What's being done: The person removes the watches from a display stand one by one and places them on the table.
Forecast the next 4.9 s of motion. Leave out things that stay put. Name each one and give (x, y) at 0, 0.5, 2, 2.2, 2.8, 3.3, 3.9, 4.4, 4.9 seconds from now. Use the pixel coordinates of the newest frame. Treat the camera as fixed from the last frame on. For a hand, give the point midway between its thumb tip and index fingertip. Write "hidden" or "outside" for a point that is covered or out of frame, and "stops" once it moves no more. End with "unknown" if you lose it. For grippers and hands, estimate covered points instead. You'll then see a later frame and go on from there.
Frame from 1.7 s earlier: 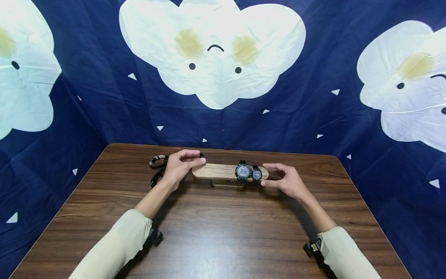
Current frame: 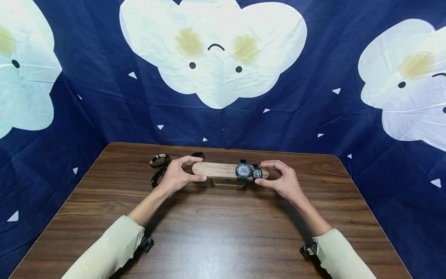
small black watch with tan-striped band: (257, 173) (257, 173) (256, 173) (257, 173) (259, 172) (262, 169) (263, 168) (265, 168) (269, 165)
right hand: (253, 174) (251, 176) (250, 178) (251, 177) (253, 175) (257, 172) (258, 171) (260, 170) (265, 167)

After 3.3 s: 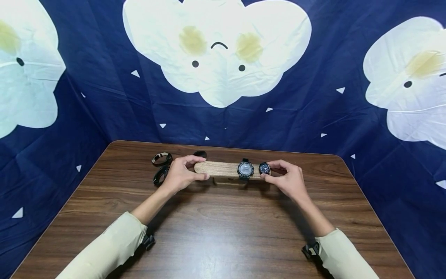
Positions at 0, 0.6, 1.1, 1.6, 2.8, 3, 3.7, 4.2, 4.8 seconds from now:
small black watch with tan-striped band: (264, 169) (265, 168) (267, 167) (272, 165) (288, 163) (290, 163) (291, 166) stops
right hand: (259, 171) (260, 171) (263, 169) (267, 167) (285, 165) stops

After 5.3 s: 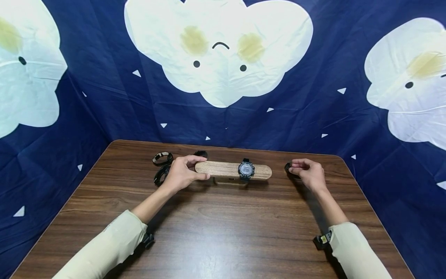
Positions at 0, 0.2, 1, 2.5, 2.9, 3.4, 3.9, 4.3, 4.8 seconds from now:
right hand: (286, 166) (285, 165) (274, 164) (248, 169) (244, 170) (241, 172) (241, 172) (243, 172) (246, 170)

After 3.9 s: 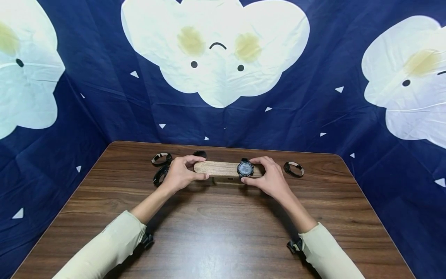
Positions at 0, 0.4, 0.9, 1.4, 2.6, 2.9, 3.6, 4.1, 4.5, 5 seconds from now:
large black digital sports watch: (245, 168) (247, 168) (250, 167) (254, 167) (264, 168) (267, 168) (276, 168) (284, 167) (294, 164) (302, 162)
right hand: (240, 172) (242, 172) (244, 170) (248, 171) (260, 171) (263, 171) (272, 170) (280, 169) (289, 166) (298, 163)

